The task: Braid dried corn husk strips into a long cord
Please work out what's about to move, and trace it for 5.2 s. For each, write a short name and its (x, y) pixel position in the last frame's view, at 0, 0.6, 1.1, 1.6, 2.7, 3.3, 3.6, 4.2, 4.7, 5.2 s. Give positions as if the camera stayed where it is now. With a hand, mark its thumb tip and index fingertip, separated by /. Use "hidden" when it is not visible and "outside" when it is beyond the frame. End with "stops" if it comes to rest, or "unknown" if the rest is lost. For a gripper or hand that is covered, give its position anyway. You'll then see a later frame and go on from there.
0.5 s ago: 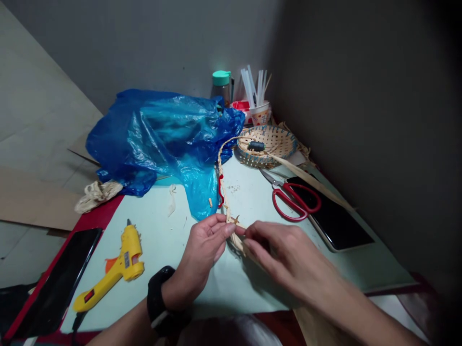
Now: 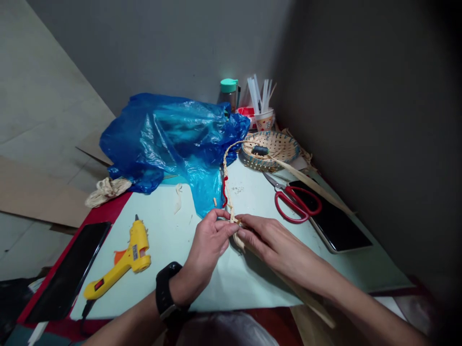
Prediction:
left hand: (242, 221)/(232, 219) (242, 224)/(235, 224) (238, 223)/(237, 232) (238, 224)/(244, 234) (227, 235)/(226, 227) (239, 265)/(249, 254) (235, 244)/(237, 238) (247, 231)/(239, 248) (239, 233)/(244, 235) (237, 235)/(239, 230)
right hand: (241, 231)/(235, 233) (241, 223)/(250, 238) (240, 222)/(251, 238) (247, 257)/(234, 252) (230, 231)/(233, 242) (233, 233)/(235, 243) (239, 230)/(239, 240) (264, 245)/(253, 246) (244, 258)/(232, 249) (232, 232)/(226, 234)

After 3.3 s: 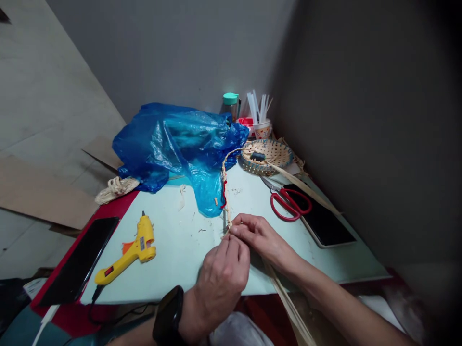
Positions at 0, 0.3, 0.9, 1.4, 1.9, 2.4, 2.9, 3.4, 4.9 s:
braided corn husk cord: (227, 210) (232, 207) (233, 207) (230, 206) (228, 208) (233, 210) (233, 209) (236, 206) (235, 205)
wide corn husk strip: (303, 187) (303, 187) (303, 187) (303, 187) (303, 187) (303, 187) (303, 187) (303, 187) (281, 216)
left hand: (238, 255)/(246, 247) (234, 235)/(236, 231) (245, 225)/(237, 240) (238, 225)/(242, 229) (236, 227)/(238, 223) (231, 231)/(234, 243) (252, 262)/(252, 246) (252, 227)/(250, 230) (249, 224)/(246, 231)
right hand: (232, 226)/(234, 235) (238, 222)/(238, 232) (260, 238)/(250, 239) (242, 248)/(231, 240) (232, 224)/(226, 227) (239, 228)/(240, 239) (241, 229)/(241, 237) (248, 227)/(245, 231) (276, 192)/(278, 194)

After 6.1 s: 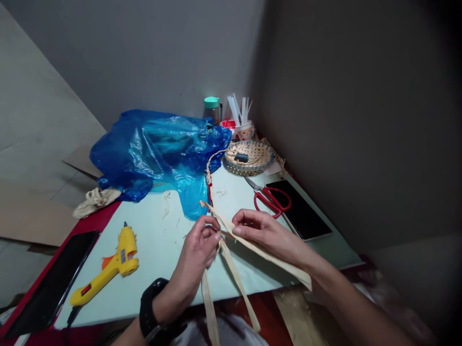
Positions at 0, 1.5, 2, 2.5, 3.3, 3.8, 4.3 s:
braided corn husk cord: (212, 207) (213, 207) (214, 210) (214, 211) (213, 214) (209, 197) (209, 212)
wide corn husk strip: (256, 249) (229, 231) (219, 230) (215, 227) (260, 196) (287, 178) (287, 178)
thin corn husk strip: hidden hidden hidden hidden (236, 253) (237, 252) (264, 259)
left hand: (224, 230)/(219, 227) (226, 230)/(226, 236) (224, 233)/(225, 237) (223, 232)/(223, 238) (225, 233)/(222, 237) (222, 238)/(217, 246) (214, 228)/(211, 221)
right hand: (234, 230)/(234, 232) (232, 230)/(232, 234) (228, 237)/(227, 241) (230, 230)/(227, 240) unknown

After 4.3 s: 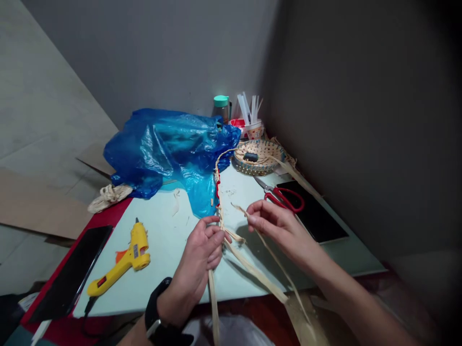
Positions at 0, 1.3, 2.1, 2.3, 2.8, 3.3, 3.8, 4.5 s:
braided corn husk cord: (219, 211) (229, 212) (235, 212) (236, 213) (236, 214) (235, 215) (233, 215) (224, 215)
thin corn husk strip: (278, 261) (252, 244) (307, 313) (316, 313) (310, 312) (293, 298) hidden hidden
left hand: (225, 227)/(221, 220) (238, 232)/(235, 233) (249, 232)/(240, 237) (248, 232)/(243, 237) (249, 233)/(238, 246) (247, 232)/(242, 248) (245, 232)/(244, 253) (232, 234)/(230, 245)
right hand: (250, 215)/(247, 219) (251, 241)/(247, 247) (254, 237)/(257, 245) (256, 235)/(257, 245) (256, 235)/(259, 244) (252, 235)/(251, 244) (256, 250)/(247, 250) (245, 231)/(236, 220)

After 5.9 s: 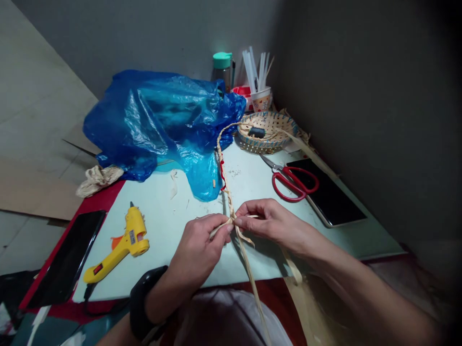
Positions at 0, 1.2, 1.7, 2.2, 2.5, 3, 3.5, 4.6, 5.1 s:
braided corn husk cord: (228, 197) (224, 203) (226, 202) (230, 201) (231, 205) (228, 206) (220, 205) (221, 208) (224, 211)
left hand: (231, 223)/(231, 242) (236, 261)/(232, 231) (238, 229)/(242, 232) (237, 226)/(236, 233) (237, 227)/(232, 238) (238, 229)/(244, 236) (231, 231)/(235, 232) (221, 247)/(230, 244) (222, 263)/(239, 247)
right hand: (235, 220)/(238, 229) (227, 228)/(226, 230) (235, 228)/(228, 232) (241, 227)/(238, 232) (243, 229)/(248, 238) (243, 259)/(228, 250) (233, 232)/(226, 228) (228, 237)/(230, 253) (231, 239)/(238, 260)

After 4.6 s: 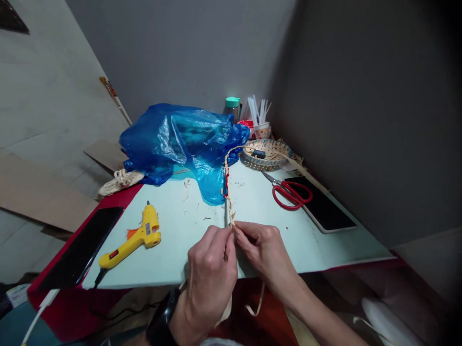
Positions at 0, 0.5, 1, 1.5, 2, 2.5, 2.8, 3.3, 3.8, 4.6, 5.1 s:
braided corn husk cord: (230, 205) (234, 205) (232, 209) (237, 205) (238, 203) (237, 206) (238, 206) (235, 207) (232, 207) (236, 208) (239, 208)
left hand: (230, 236)/(237, 236) (230, 253)/(245, 236) (246, 273)/(249, 256) (249, 233)/(245, 216) (250, 230)/(250, 231) (245, 229)/(247, 241) (246, 228)/(247, 242) (244, 228)/(248, 231) (242, 236)/(242, 229) (234, 237)/(239, 242) (238, 245)/(241, 247)
right hand: (235, 229)/(236, 247) (239, 228)/(245, 247) (237, 231)/(235, 248) (244, 229)/(236, 247) (249, 229)/(246, 244) (258, 244)/(254, 245) (250, 242)/(248, 242) (241, 257)/(240, 259) (236, 229)/(233, 237) (240, 230)/(244, 242) (245, 234)/(241, 238)

